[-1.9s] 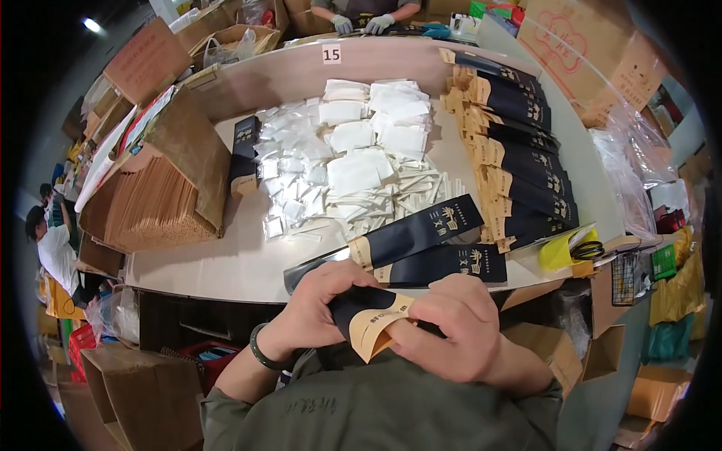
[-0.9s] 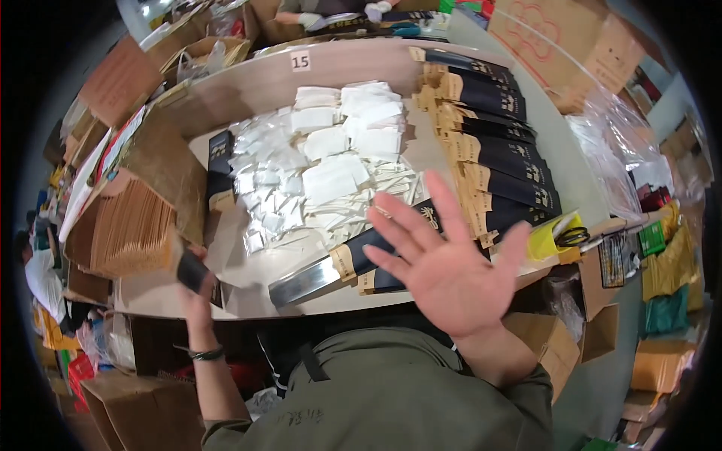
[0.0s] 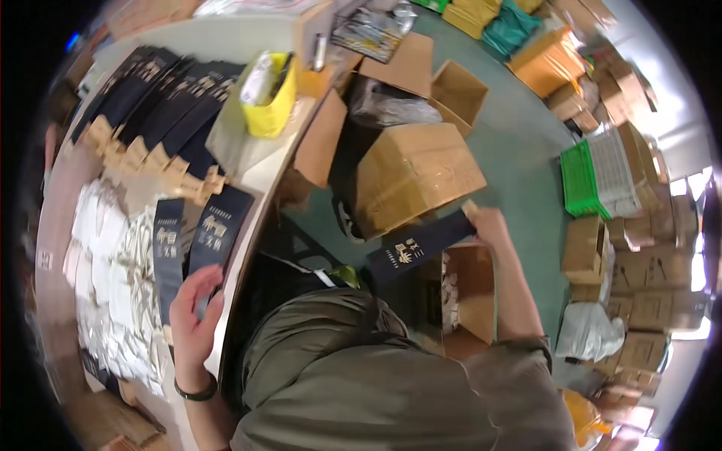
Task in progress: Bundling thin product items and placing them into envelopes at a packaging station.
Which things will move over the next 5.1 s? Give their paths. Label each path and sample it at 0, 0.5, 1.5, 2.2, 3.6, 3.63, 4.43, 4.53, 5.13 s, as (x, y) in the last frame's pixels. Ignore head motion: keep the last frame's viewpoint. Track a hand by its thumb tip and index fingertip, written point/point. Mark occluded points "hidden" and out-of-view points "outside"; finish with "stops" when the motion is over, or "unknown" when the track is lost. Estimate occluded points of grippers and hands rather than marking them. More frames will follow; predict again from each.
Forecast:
black and tan paper envelope: (422, 244) (440, 218) (365, 202) (365, 202) hidden hidden hidden hidden hidden
open brown cardboard box: (415, 175) (415, 175) (415, 175) (381, 154) (362, 145) stops
black and tan paper envelope: (169, 254) (169, 254) (169, 254) (169, 254) (169, 254) (169, 254) (169, 254) (169, 254) (181, 311)
left hand: (216, 299)/(211, 272) (209, 305)/(207, 281) (235, 310)/(231, 289) (230, 316)/(225, 297) (236, 309)/(224, 284) (238, 306)/(225, 278) (202, 316)/(184, 289) (197, 319)/(168, 294) (205, 388)/(176, 386)
right hand: (465, 211)/(468, 224) (443, 226)/(440, 226) (400, 166)/(392, 165) (386, 138)/(383, 137) (370, 155)/(338, 163) (368, 156)/(324, 165) (147, 180)/(102, 232) (127, 205)/(99, 257) (191, 325)/(175, 308)

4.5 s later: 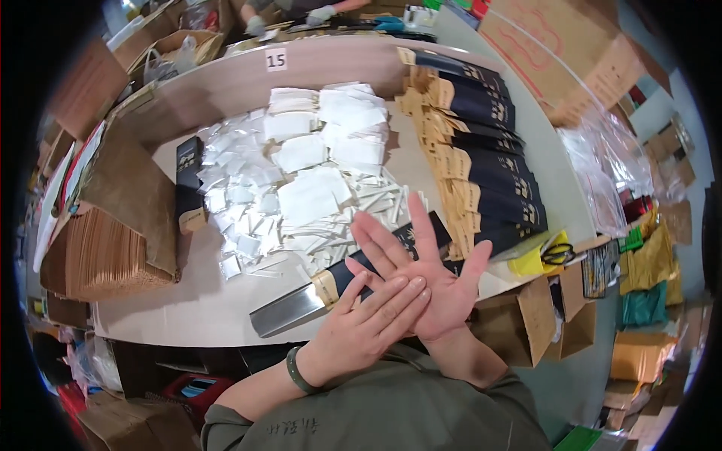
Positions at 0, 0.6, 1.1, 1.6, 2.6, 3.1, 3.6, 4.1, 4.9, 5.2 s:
long metal scoop: (287, 310) (286, 305) (280, 308) (291, 303) (276, 300) (276, 300) (276, 300) (307, 279) (387, 313) (325, 301)
black and tan paper envelope: (352, 271) (353, 278) (346, 278) (346, 278) (346, 278) (378, 282) (380, 285) (431, 234) (504, 173) (504, 173)
stack of black and tan envelopes: (437, 287) (437, 287) (437, 287) (437, 287) (437, 287) (437, 287) (437, 287) (437, 287) (419, 284) (378, 283)
pair of wooden chopsticks: hidden hidden hidden hidden hidden (257, 313) (294, 291) hidden hidden hidden
left hand: (401, 326)/(418, 297) (272, 318)/(253, 287) (231, 280)/(225, 274) (274, 299)/(259, 294) (128, 248)/(124, 245) (207, 328)/(210, 325) (280, 297)/(276, 288) (276, 308)/(266, 290) (358, 353)/(358, 324) (318, 348)/(320, 305)
right hand: (491, 238)/(407, 196) (345, 291)/(347, 265) (391, 223)/(392, 218) (334, 205)/(335, 203) (301, 299)/(287, 281) (345, 315)/(341, 298) (337, 316)/(328, 293) (362, 250)/(368, 248) (388, 307)/(386, 289) (329, 324)/(321, 300)

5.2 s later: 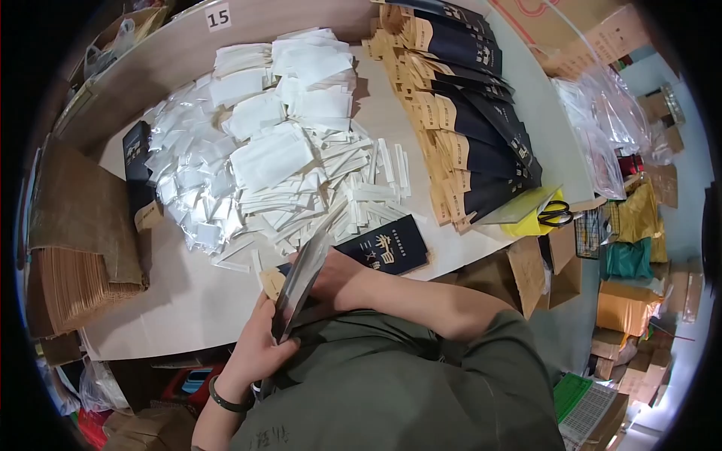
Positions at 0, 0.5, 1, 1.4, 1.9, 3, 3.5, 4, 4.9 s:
long metal scoop: (300, 282) (365, 281) (281, 254) (270, 306) (241, 313) stops
stack of black and tan envelopes: (355, 257) (374, 247) (378, 253) (378, 253) hidden hidden hidden hidden hidden
black and tan paper envelope: hidden hidden (358, 253) (347, 252) (333, 265) (333, 265) (333, 265) (331, 268) (342, 262)
pair of wooden chopsticks: hidden hidden hidden hidden hidden hidden (71, 270) (239, 315) (271, 296)
left hand: (300, 339)/(295, 291) (332, 330)/(331, 299) (274, 295)/(253, 275) (268, 333)/(253, 294) (222, 242)/(215, 224) (90, 263)/(89, 262) (95, 313)/(94, 305) (207, 332)/(206, 332) (287, 311)/(262, 278)
right hand: (309, 307)/(295, 283) (346, 290)/(333, 265) (310, 284)/(329, 282) (293, 288)/(302, 285) (382, 195)/(386, 188) (262, 273)/(262, 267) (273, 293)/(265, 290) (285, 301)/(278, 281) (310, 300)/(290, 285)

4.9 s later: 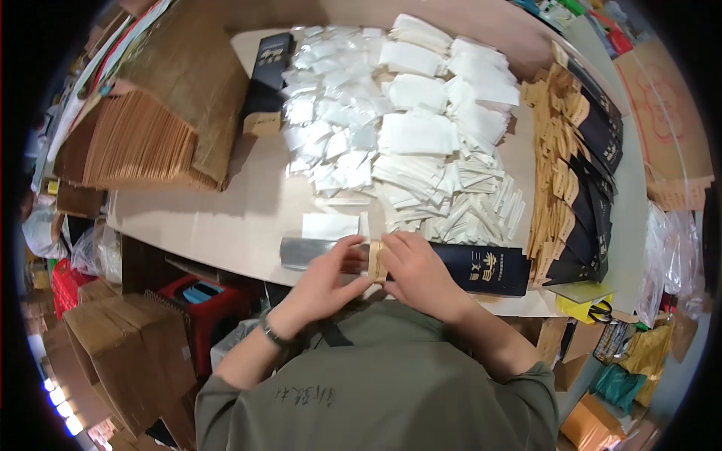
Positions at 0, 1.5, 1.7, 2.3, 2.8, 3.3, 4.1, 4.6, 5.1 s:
pair of wooden chopsticks: hidden hidden hidden hidden hidden hidden hidden (302, 253) (355, 258)
folded white napkin: (331, 225) (331, 225) (331, 225) (328, 240) (351, 267) (351, 267) (351, 267) (351, 267) (360, 250)
small clear plastic packet: hidden hidden hidden hidden (315, 129) (329, 214) (341, 244) (348, 261) hidden
left hand: (369, 281)/(361, 240) (321, 236)/(317, 205) (287, 200)/(280, 184) (324, 147)/(311, 132) (318, 126)/(316, 118) (314, 215)/(318, 211) (183, 150)/(182, 149) (252, 254)/(254, 254) (353, 265)/(342, 246)
right hand: (391, 281)/(385, 260) (456, 227)/(459, 223) (466, 230)/(469, 225) (355, 252)/(360, 244) (459, 205)/(457, 194) (483, 203)/(482, 193) (357, 280)/(367, 274) (393, 290)/(398, 268) (381, 287)/(383, 259)

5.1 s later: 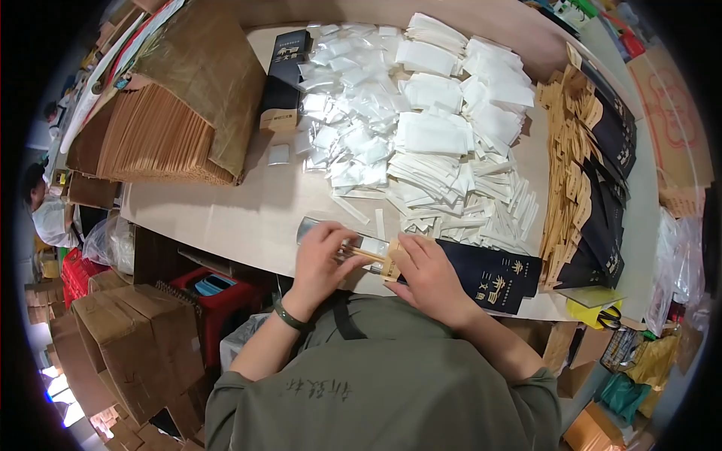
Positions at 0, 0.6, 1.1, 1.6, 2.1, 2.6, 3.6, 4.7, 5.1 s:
long metal scoop: (322, 235) (322, 235) (322, 235) (371, 207) (384, 233) (378, 261) (351, 262) stops
black and tan paper envelope: hidden hidden hidden (480, 267) (485, 269) (476, 267) (462, 270) (472, 267) (459, 274)
pair of wooden chopsticks: hidden hidden hidden hidden hidden hidden hidden (195, 182) (375, 258)
folded white napkin: hidden hidden hidden hidden hidden hidden (420, 135) (355, 257) hidden
small clear plastic packet: hidden hidden hidden hidden hidden hidden (336, 236) (345, 256) hidden
left hand: (365, 262)/(355, 243) (369, 268)/(364, 236) (389, 272)/(382, 241) (345, 253)/(333, 235) (359, 271)/(353, 247) (367, 272)/(372, 226) (322, 238)/(320, 226) (186, 211)/(192, 210) (357, 257)/(358, 250)
right hand: (392, 285)/(395, 257) (395, 280)/(399, 260) (399, 278)/(398, 254) (530, 219)/(543, 223) (415, 269)/(436, 267) (403, 251)/(408, 250) (443, 148)/(446, 146) (404, 276)/(407, 262) (390, 286)/(395, 264)

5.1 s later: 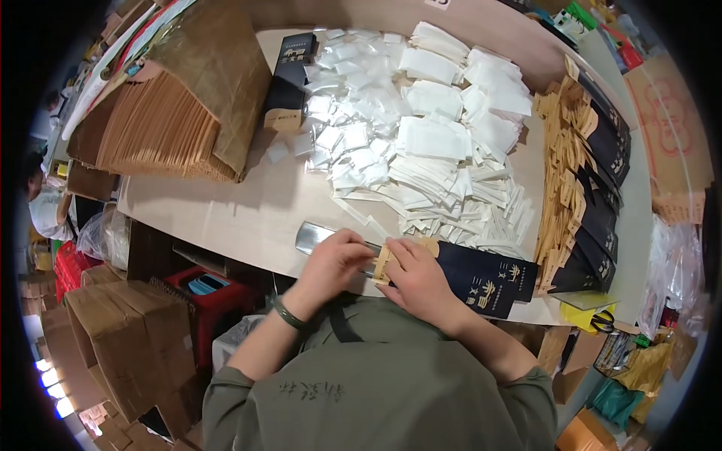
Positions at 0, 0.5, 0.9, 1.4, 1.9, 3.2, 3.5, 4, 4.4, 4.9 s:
long metal scoop: (318, 239) (361, 254) (381, 230) (371, 247) (345, 253) stops
black and tan paper envelope: hidden hidden (475, 270) (483, 270) (459, 273) stops
pair of wooden chopsticks: hidden hidden hidden hidden hidden hidden hidden (337, 198) (350, 193) (362, 219)
folded white napkin: hidden hidden hidden hidden hidden (344, 234) (333, 253) (346, 248) (444, 249) (399, 242)
small clear plastic packet: hidden hidden hidden hidden hidden hidden hidden (330, 244) (349, 248) (364, 257)
left hand: (355, 260)/(356, 253) (366, 273)/(366, 232) (361, 283)/(361, 256) (348, 271)/(347, 238) (373, 210)/(374, 175) (183, 130)/(181, 123) (191, 131)/(190, 125) (310, 237)/(307, 235) (340, 250)/(334, 254) (333, 255)/(331, 267)
right hand: (387, 288)/(392, 267) (399, 287)/(393, 262) (507, 253)/(516, 233) (410, 255)/(422, 260) (447, 237)/(451, 227) (365, 239)/(368, 232) (354, 266)/(352, 251) (362, 264)/(363, 253) (439, 243)/(442, 240) (405, 249)/(410, 248)

